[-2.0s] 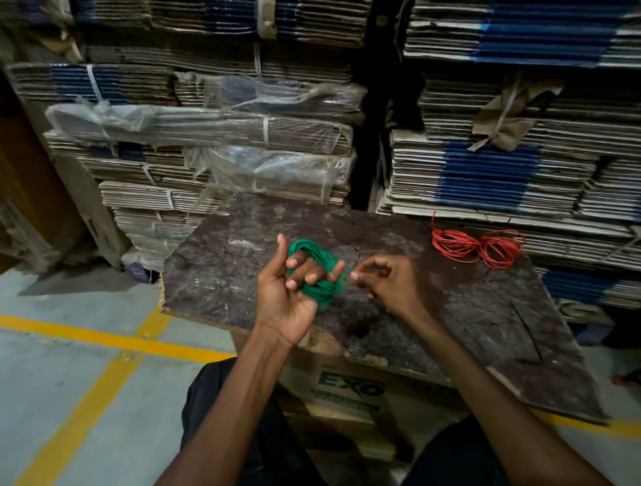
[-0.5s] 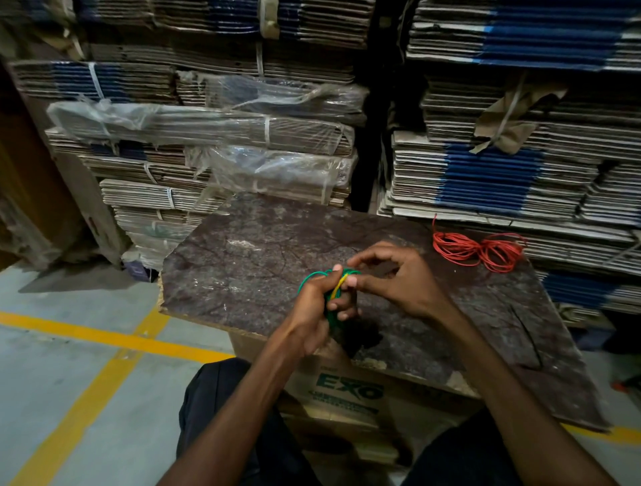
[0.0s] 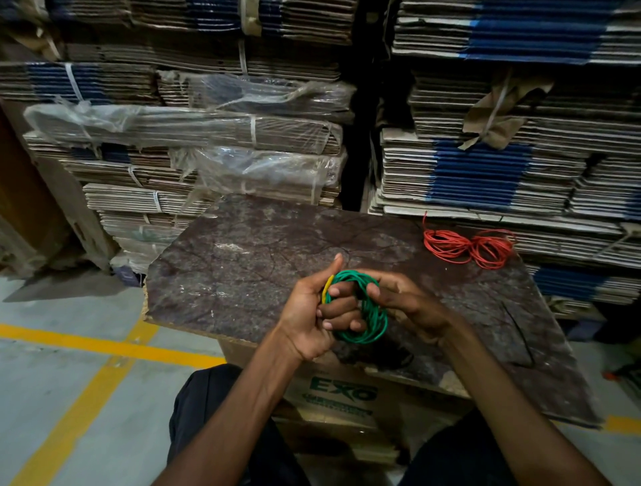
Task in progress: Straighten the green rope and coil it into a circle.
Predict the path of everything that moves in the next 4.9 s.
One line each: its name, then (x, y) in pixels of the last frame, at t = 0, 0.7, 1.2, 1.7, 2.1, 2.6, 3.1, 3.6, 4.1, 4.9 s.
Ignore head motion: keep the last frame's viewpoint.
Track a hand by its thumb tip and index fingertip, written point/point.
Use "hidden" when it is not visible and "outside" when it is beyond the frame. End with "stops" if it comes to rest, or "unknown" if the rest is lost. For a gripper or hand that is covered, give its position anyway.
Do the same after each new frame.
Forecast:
green rope: (358, 306) (375, 300) (382, 295) (400, 311) (389, 302) (378, 283) (386, 270) (377, 267) (378, 285) (382, 270)
left hand: (351, 256)/(340, 296) (368, 250)/(365, 294) (416, 296)/(408, 298) (431, 323)/(424, 316) (416, 310)/(408, 304) (398, 263)/(394, 277) (378, 243)/(382, 266) (367, 237)/(376, 245) (374, 268)/(368, 245) (371, 263)/(371, 259)
right hand: (361, 286)/(335, 275) (381, 291)/(376, 280) (410, 298)/(394, 278) (386, 276)/(370, 271) (408, 281)/(400, 278) (390, 288)/(390, 265) (393, 261)/(387, 238) (388, 265)/(381, 245) (392, 270)/(380, 263) (398, 256)/(395, 245)

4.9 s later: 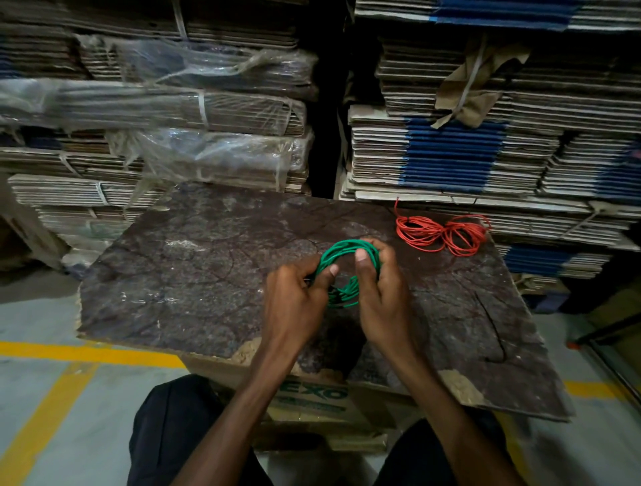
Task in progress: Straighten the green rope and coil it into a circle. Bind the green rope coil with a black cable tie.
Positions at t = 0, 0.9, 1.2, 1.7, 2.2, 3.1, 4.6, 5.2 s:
green rope: (347, 271) (351, 278) (355, 283) (357, 287) (359, 290) (388, 299) (382, 310) (378, 311)
black cable tie: (492, 325) (492, 325) (492, 325) (492, 325) (492, 325) (492, 325) (436, 280) (411, 260)
left hand: (334, 264)/(334, 257) (343, 261)/(352, 256) (349, 267)/(354, 279) (349, 276)/(352, 281) (352, 274)/(356, 277) (379, 277)/(383, 294) (376, 284)/(373, 296) (375, 284)/(374, 303)
right hand: (363, 254)/(361, 242) (363, 255)/(352, 240) (372, 257)/(359, 246) (370, 261)/(356, 245) (371, 271)/(361, 254) (392, 294)/(385, 270) (448, 272)/(435, 273) (407, 255)/(429, 239)

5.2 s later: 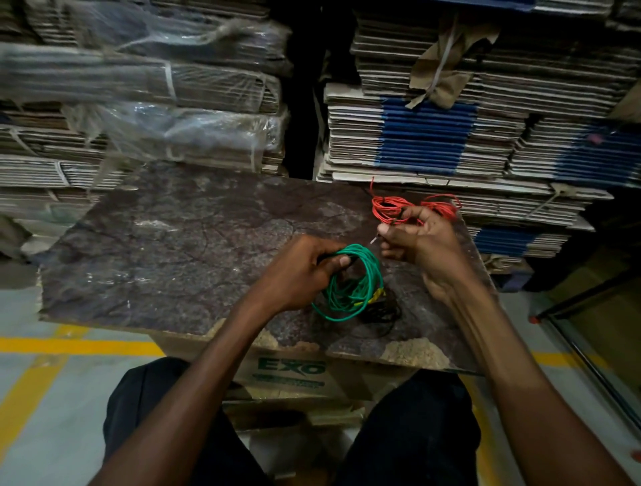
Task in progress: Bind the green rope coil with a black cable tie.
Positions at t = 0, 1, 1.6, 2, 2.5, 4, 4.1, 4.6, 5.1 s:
green rope: (351, 283) (344, 287) (345, 288) (352, 288) (356, 288) (347, 297) stops
black cable tie: (383, 233) (350, 249) (346, 252) (356, 246) (356, 264) (344, 253) (343, 252) (346, 253) (356, 267)
left hand: (348, 257)/(347, 274) (340, 266)/(349, 275) (343, 266)/(350, 276) (349, 267)/(359, 273) (353, 272)/(364, 271) (345, 263)/(343, 254) (345, 260)/(344, 253) (348, 266)/(348, 257) (344, 266)/(342, 260)
right hand: (379, 229)/(400, 213) (359, 281)/(353, 269) (358, 273)/(355, 269) (369, 275)/(369, 268) (373, 274)/(377, 268) (360, 273)/(362, 266) (360, 271)/(362, 263) (372, 262)/(373, 259) (372, 257)/(372, 252)

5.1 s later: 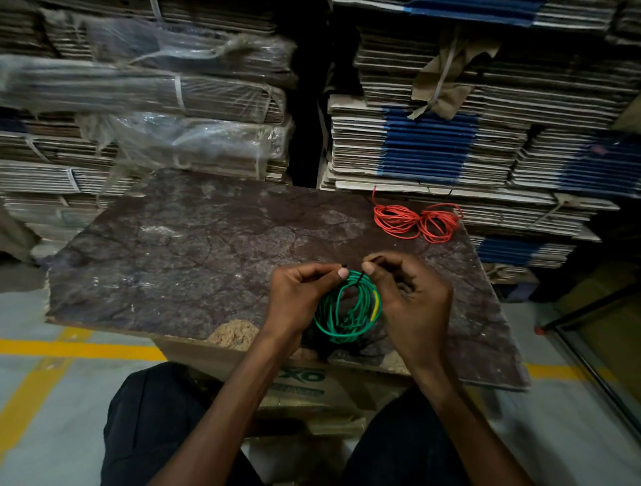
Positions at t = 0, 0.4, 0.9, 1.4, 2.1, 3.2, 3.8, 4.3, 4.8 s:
right hand: (371, 265)/(371, 260) (357, 276)/(360, 263) (362, 281)/(355, 273) (364, 282)/(356, 275) (366, 283)/(356, 273) (368, 277)/(357, 265) stops

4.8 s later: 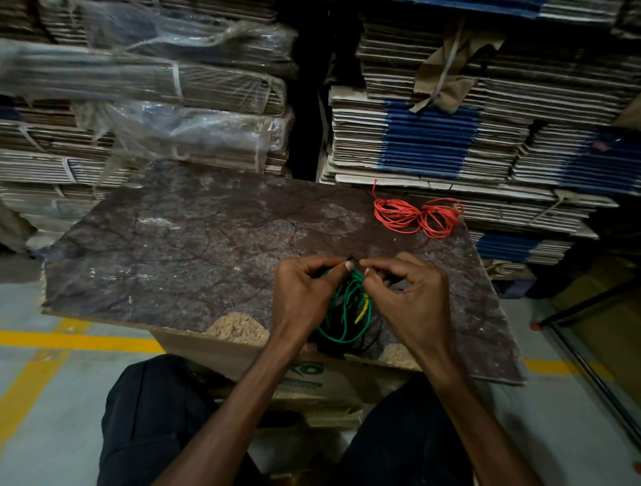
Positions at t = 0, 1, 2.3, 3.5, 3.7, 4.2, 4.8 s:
green rope: (347, 307) (347, 310) (363, 325) (353, 322) (365, 322) (366, 328) (366, 315)
black cable tie: (355, 262) (355, 263) (374, 275) (361, 279) (373, 276) (374, 280) (381, 265)
left hand: (349, 263)/(351, 257) (352, 265)/(353, 258) (370, 280)/(375, 269) (354, 278)/(356, 274) (368, 278)/(374, 265) (365, 282)/(362, 289) (369, 273)/(366, 276)
right hand: (371, 272)/(361, 259) (365, 268)/(359, 254) (375, 255)/(370, 259) (420, 214)/(417, 213) (370, 256)/(370, 258) (370, 255)/(372, 266) (395, 232)/(392, 242)

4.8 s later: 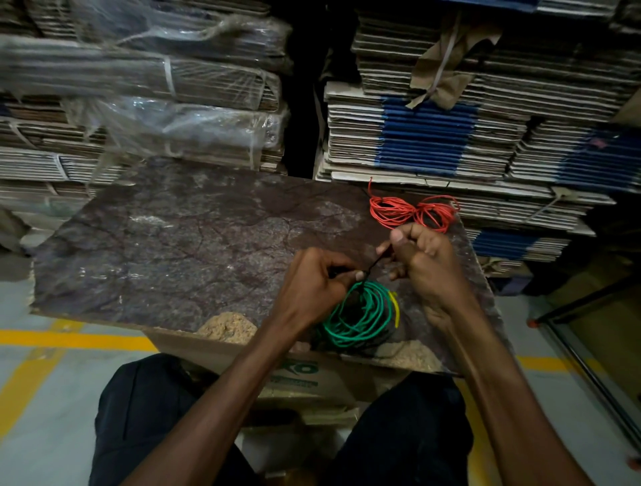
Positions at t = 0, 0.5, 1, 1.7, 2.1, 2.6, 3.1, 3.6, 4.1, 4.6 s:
green rope: (360, 315) (369, 311) (366, 299) (365, 294) (364, 292) (367, 291) (364, 270) (363, 247) (398, 250) (419, 253)
black cable tie: (375, 264) (388, 254) (386, 257) (374, 240) (375, 242) (376, 243) (356, 222) (360, 218) (394, 217) (419, 226)
left hand: (363, 272)/(360, 275) (368, 275)/(375, 268) (364, 273)/(371, 259) (365, 268)/(364, 267) (356, 268)/(347, 269) (362, 261)/(338, 275) (361, 244)/(355, 258) (347, 233)/(356, 234) (390, 247)/(378, 230) (413, 266)/(407, 232)
right hand: (389, 230)/(386, 241) (403, 211)/(402, 220) (394, 226)/(393, 236) (366, 241)/(372, 239) (368, 242)/(377, 246) (372, 236)/(382, 243) (369, 253)/(377, 235) (364, 278)/(370, 243) (424, 250)/(424, 238) (445, 246)/(436, 246)

